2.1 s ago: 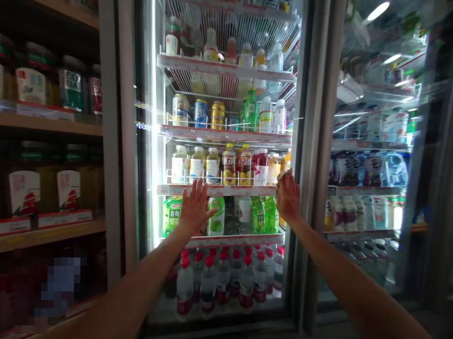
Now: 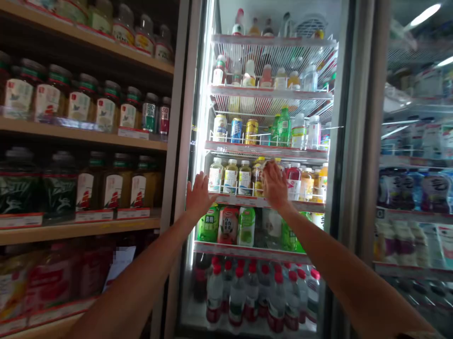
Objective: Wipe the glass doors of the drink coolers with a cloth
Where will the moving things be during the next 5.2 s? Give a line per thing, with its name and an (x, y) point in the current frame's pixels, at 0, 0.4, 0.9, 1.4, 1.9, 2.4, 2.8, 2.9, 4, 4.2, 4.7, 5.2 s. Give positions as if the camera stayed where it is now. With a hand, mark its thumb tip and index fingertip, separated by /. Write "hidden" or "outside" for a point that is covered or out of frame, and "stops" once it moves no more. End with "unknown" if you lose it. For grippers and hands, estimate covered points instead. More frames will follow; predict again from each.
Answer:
small pale wiping cloth: (268, 169) (240, 177) (225, 160) (204, 146) (220, 153) (247, 152) (267, 164) (266, 170) (322, 155) (324, 173) (328, 177) (314, 168)
left hand: (216, 194)/(208, 175) (210, 194)/(206, 176) (195, 196)/(194, 180) (186, 189)/(184, 170) (188, 180)/(184, 164) (227, 170)/(221, 155) stops
right hand: (263, 181)/(260, 167) (247, 186)/(238, 175) (228, 175)/(219, 162) (207, 164)/(197, 153) (220, 173)/(212, 162) (249, 168)/(242, 159) (269, 175)/(262, 165) (270, 179)/(262, 170) (317, 168)/(316, 156) (321, 181)/(320, 169) (325, 186)/(323, 173) (309, 183)/(306, 172)

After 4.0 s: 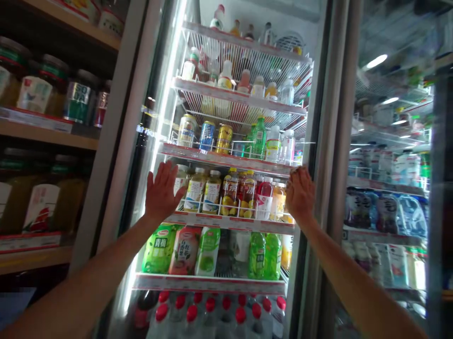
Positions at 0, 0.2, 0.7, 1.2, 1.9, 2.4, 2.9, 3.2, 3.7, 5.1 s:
small pale wiping cloth: (294, 174) (296, 195) (299, 199) (286, 189) (245, 206) (230, 210) (231, 188) (216, 212) (232, 214) (285, 226)
right hand: (289, 189)/(289, 175) (293, 204)/(292, 190) (296, 209)/(295, 194) (280, 205)/(278, 192) (250, 218)/(242, 205) (237, 222)/(227, 209) (232, 209)/(223, 196) (226, 222)/(213, 210) (235, 230)/(226, 218) (278, 250)/(275, 235)

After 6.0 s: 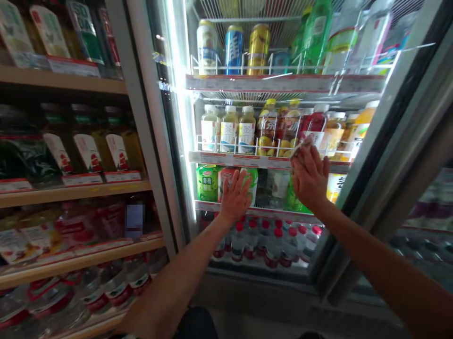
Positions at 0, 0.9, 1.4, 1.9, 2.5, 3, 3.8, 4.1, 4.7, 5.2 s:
small pale wiping cloth: (303, 149) (283, 168) (271, 188) (294, 200) (335, 178) (348, 175) (320, 168) (277, 193) (264, 161) (248, 154)
left hand: (249, 194)/(251, 178) (247, 200)/(251, 184) (246, 202)/(249, 186) (248, 204)/(250, 188) (250, 207)/(251, 190) (251, 207)/(251, 190) (250, 209)/(251, 192) (249, 210)/(250, 194) (233, 197)/(229, 179) (223, 196)/(220, 178)
right hand: (288, 180)/(284, 167) (276, 191)/(270, 178) (275, 201)/(266, 189) (294, 211)/(286, 199) (320, 199)/(321, 183) (330, 197)/(338, 182) (306, 191)/(306, 175) (279, 203)/(271, 190) (261, 186)/(255, 171) (248, 180)/(239, 164)

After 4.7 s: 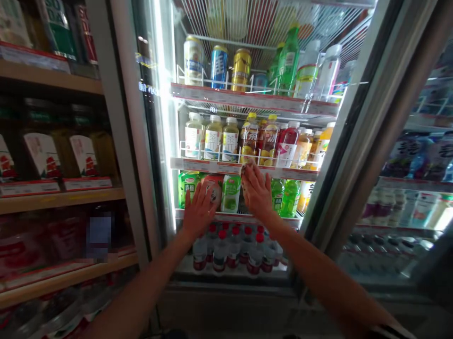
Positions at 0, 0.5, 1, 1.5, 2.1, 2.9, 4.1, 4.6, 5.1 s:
small pale wiping cloth: (247, 169) (232, 163) (208, 181) (181, 181) (158, 138) (201, 68) hidden hidden (276, 133)
left hand: (217, 204)/(214, 186) (207, 204)/(204, 186) (189, 205)/(187, 187) (171, 205)/(169, 188) (151, 188)/(142, 166) (164, 129)/(157, 106) (229, 144)/(218, 124) (221, 148)/(214, 135) (249, 147)/(251, 126)
right hand: (245, 194)/(239, 178) (232, 188)/(223, 172) (215, 195)/(202, 181) (192, 192)/(174, 179) (170, 167)/(154, 155) (203, 99)/(191, 82) unknown

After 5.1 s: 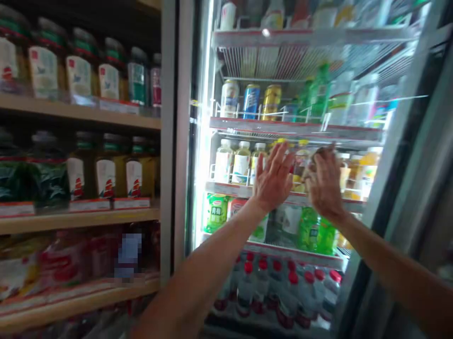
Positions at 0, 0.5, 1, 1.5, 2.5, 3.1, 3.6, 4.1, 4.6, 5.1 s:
small pale wiping cloth: (319, 158) (331, 169) (343, 178) (335, 190) (266, 174) (278, 174) (249, 173) (224, 181) (223, 169) (245, 169)
left hand: (290, 173)/(292, 152) (305, 169)/(314, 149) (344, 202)/(356, 187) (328, 207)/(341, 192) (275, 191)/(275, 174) (284, 191)/(284, 173) (261, 187)/(257, 170) (244, 195)/(238, 179) (242, 185)/(235, 168) unknown
right hand: (309, 171)/(315, 153) (376, 178)/(386, 158) (367, 184)/(382, 165) (365, 186)/(381, 168) (336, 189)/(357, 172) (335, 190)/(355, 173) (332, 193)/(351, 174) (327, 196)/(338, 175) stops

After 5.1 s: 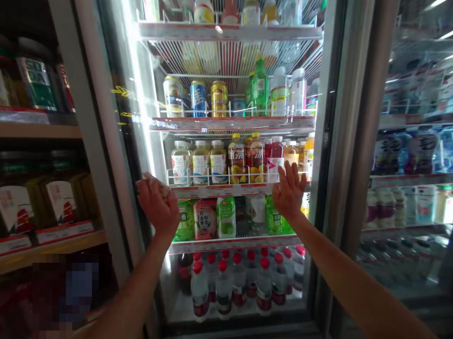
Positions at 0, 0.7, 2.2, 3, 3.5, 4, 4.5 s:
small pale wiping cloth: (191, 173) (223, 170) (210, 150) (168, 200) (200, 214) (185, 211) (200, 212)
right hand: (274, 185)/(279, 166) (275, 185)/(279, 166) (253, 184)/(257, 164) (254, 199)/(256, 180) stops

